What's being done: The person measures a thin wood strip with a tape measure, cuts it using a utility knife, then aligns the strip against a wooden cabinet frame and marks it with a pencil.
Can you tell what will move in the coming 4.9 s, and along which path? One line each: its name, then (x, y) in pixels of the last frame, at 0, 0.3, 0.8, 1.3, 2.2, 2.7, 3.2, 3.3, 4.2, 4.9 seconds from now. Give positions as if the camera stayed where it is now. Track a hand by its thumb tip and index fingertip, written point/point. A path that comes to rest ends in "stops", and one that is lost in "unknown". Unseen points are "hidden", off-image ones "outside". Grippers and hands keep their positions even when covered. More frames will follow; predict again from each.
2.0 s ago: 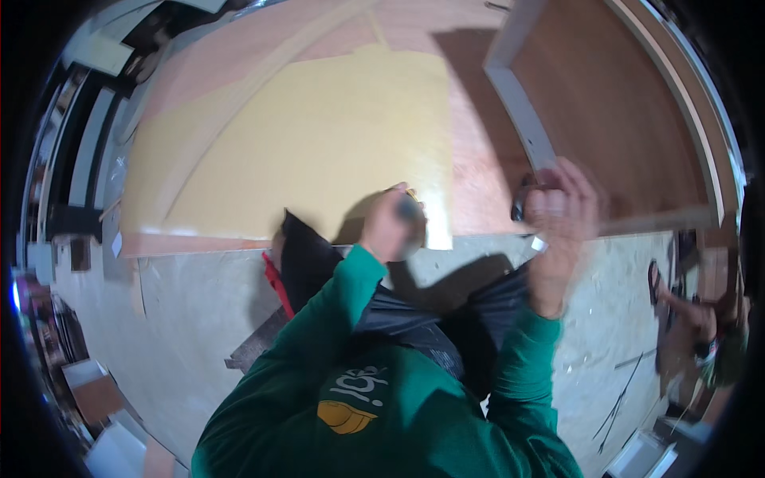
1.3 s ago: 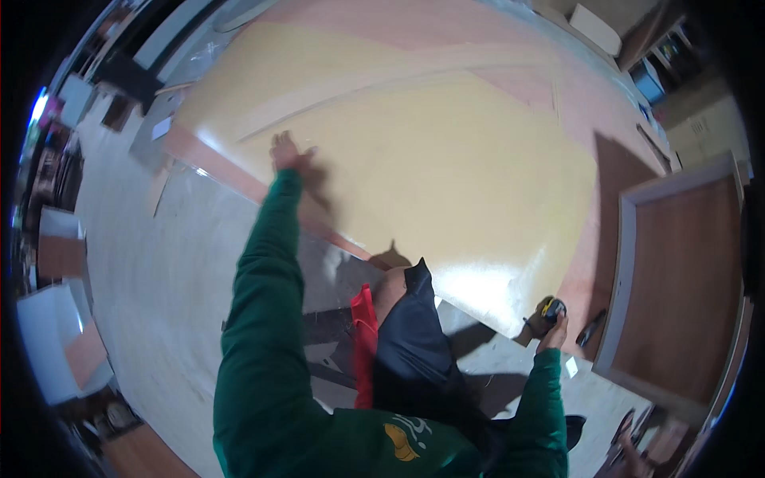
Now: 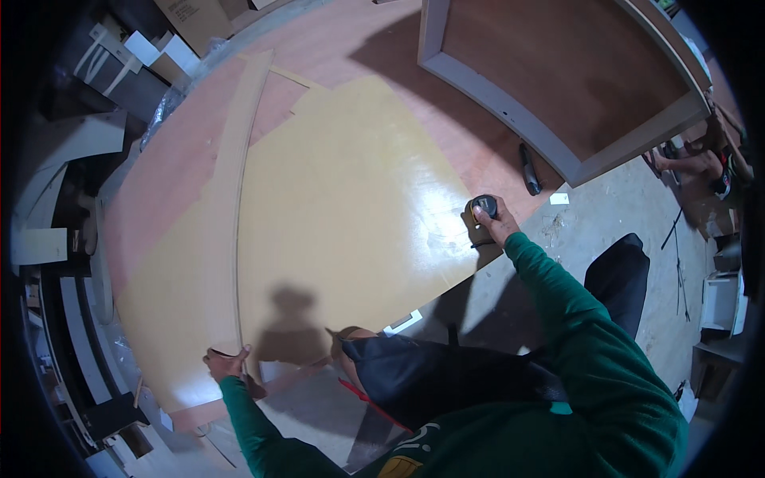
long light wood plank: (228, 191) (239, 217) (321, 174) (371, 170) (363, 170) (368, 168) (361, 169) (360, 168) (364, 175) (357, 174)
black and yellow tape measure: (484, 208) (483, 207) (497, 186) stops
left hand: (248, 351)/(212, 351) (272, 340)/(231, 337) (386, 215)/(327, 237) (441, 249)/(391, 268) (376, 182)/(339, 175) (378, 184)/(346, 174) (371, 181)/(345, 179) (365, 182)/(344, 179) (367, 185)/(348, 179) (360, 187)/(343, 181)
right hand: (475, 211)/(483, 200) (472, 211)/(481, 199) (490, 184)/(498, 179) (476, 268)/(484, 270) (444, 257)/(452, 260) (450, 265)/(464, 272) (445, 276)/(462, 281) (447, 276)/(464, 281) (456, 276)/(470, 278) (452, 277)/(467, 275)

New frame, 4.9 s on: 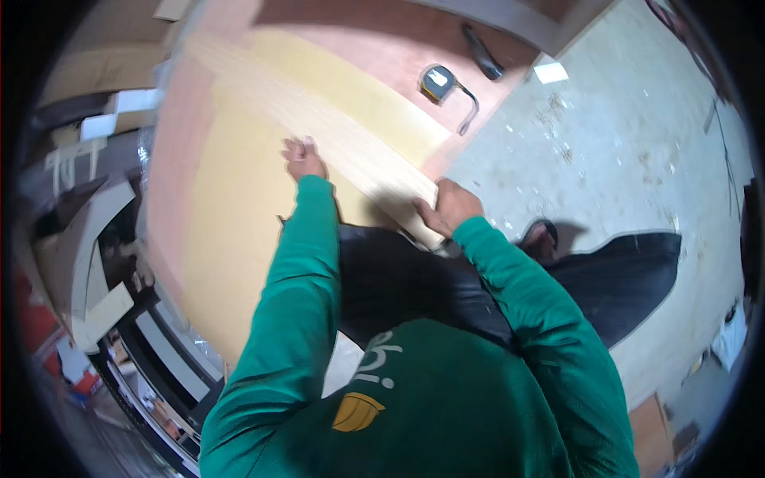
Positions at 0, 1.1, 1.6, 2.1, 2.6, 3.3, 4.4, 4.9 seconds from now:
long light wood plank: (308, 124) (293, 103) (294, 101) (294, 99) (295, 99) (311, 106) (312, 102) (306, 97)
black utility knife: (483, 53) (483, 53) (483, 53) (483, 53) (483, 53) (483, 53) (468, 46) (374, 63)
left hand: (310, 139)/(297, 137) (327, 101)/(280, 122) (328, 102)/(288, 120) (328, 102)/(286, 120) (328, 102)/(285, 119) (305, 103)/(278, 109) (305, 108)/(285, 105) (305, 107)/(285, 104)
right hand: (419, 203)/(444, 193) (414, 200)/(443, 193) (415, 201)/(446, 195) (415, 202)/(446, 195) (415, 199)/(446, 195) (413, 201)/(449, 196) (464, 49)/(465, 48) (377, 55)/(389, 89)

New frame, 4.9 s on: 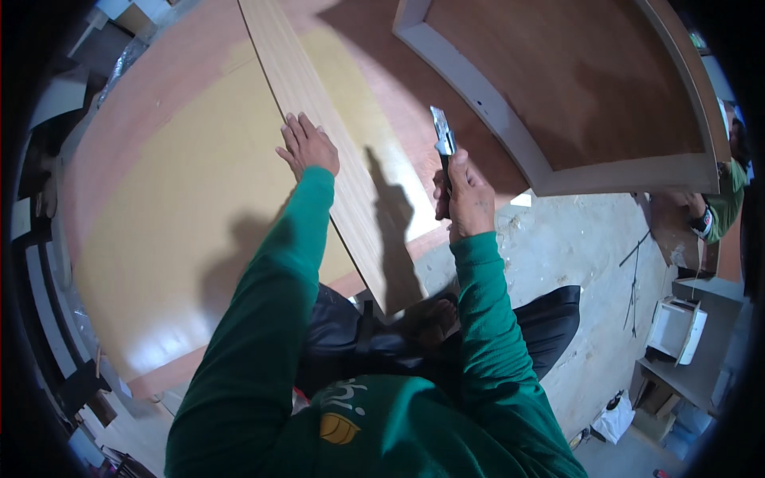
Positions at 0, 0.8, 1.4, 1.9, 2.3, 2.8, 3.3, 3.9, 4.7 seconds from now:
long light wood plank: (317, 119) (300, 112) stops
black utility knife: (446, 153) (421, 114) (365, 82) (307, 48) (303, 49) (312, 48) (317, 53) (305, 52) (303, 53)
left hand: (319, 131)/(301, 116) (316, 137)/(300, 120) (319, 140)/(301, 122) (320, 141)/(301, 124) (319, 140)/(301, 123) (321, 140)/(301, 121) (319, 141)/(301, 123) (322, 143)/(300, 133) (321, 146)/(304, 124)
right hand: (458, 152)/(439, 179) (423, 120)/(425, 136) (367, 83)/(362, 85) (310, 64)/(317, 52) (308, 63)/(314, 53) (306, 55)/(319, 59) (316, 54)/(324, 66) (308, 60)/(318, 59) (308, 72)/(311, 71)

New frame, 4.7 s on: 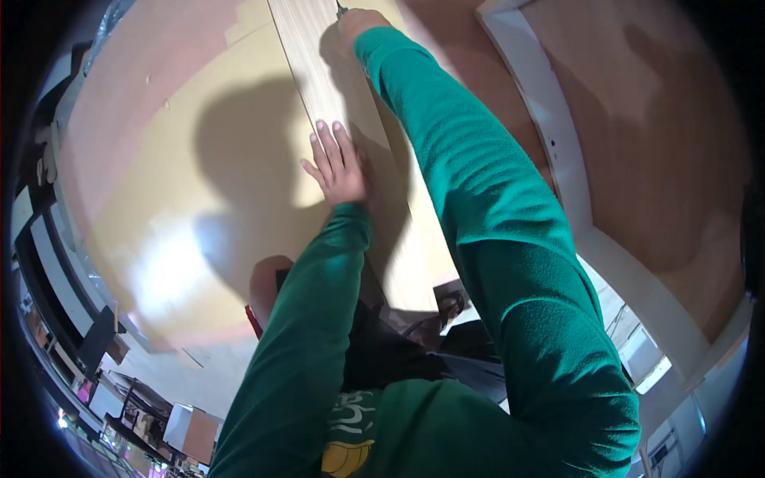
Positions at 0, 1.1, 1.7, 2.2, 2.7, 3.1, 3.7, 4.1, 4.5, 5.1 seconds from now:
black utility knife: (341, 13) (399, 62) (352, 11) (346, 6) (339, 5) (348, 28) (399, 165) (418, 226) (426, 261) (433, 288)
right hand: (346, 47)/(351, 41) (403, 76)/(404, 96) (349, 34)/(363, 31) (347, 28)/(356, 25) (342, 32)/(345, 30) (354, 68)/(358, 59) (403, 185)/(412, 183) (420, 245)/(429, 244) (429, 281)/(437, 280) (438, 304)/(443, 301)

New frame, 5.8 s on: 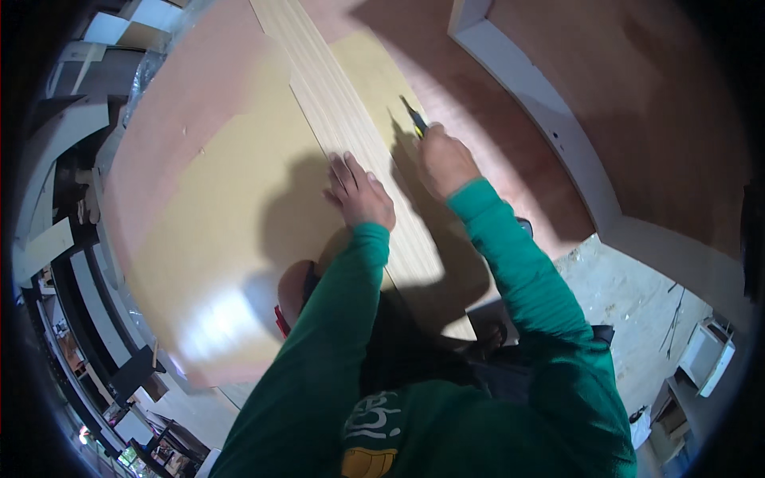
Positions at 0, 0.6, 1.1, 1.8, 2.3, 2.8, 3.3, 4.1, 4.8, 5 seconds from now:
black utility knife: (418, 123) (336, 53) (332, 51) (417, 198) (455, 283) (465, 307) (471, 316) (336, 50) (354, 84) (359, 95)
right hand: (419, 150)/(433, 148) (342, 70)/(350, 68) (341, 78)/(342, 73) (425, 217)/(435, 215) (463, 297)/(469, 299) (471, 322)/(479, 321) (476, 336)/(485, 331) (343, 70)/(351, 67) (348, 89)/(348, 85) (367, 125)/(372, 120)

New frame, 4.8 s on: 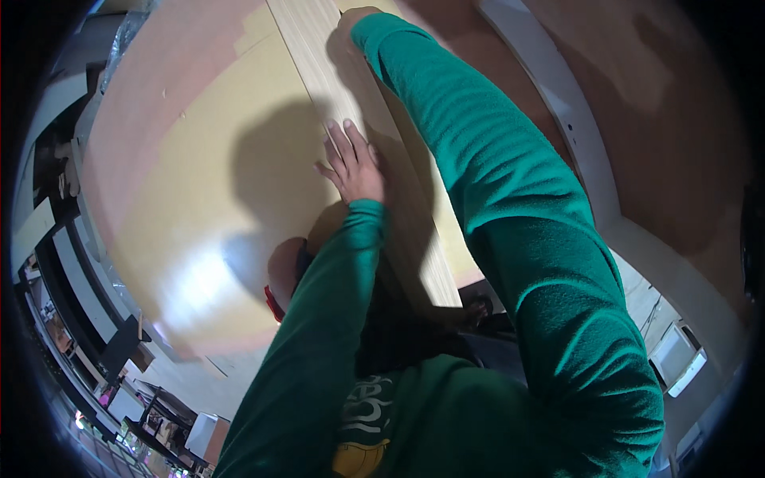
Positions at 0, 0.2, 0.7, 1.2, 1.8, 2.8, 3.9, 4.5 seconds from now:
black utility knife: (358, 44) (363, 56) (438, 227) (458, 283) (466, 188) hidden (454, 277) (457, 153)
right hand: (350, 48)/(350, 43) (369, 89)/(375, 84) (444, 247)/(453, 243) (464, 302)/(470, 300) (462, 208)/(478, 207) (335, 23)/(341, 16) (466, 298)/(471, 294) (454, 180)/(470, 176)

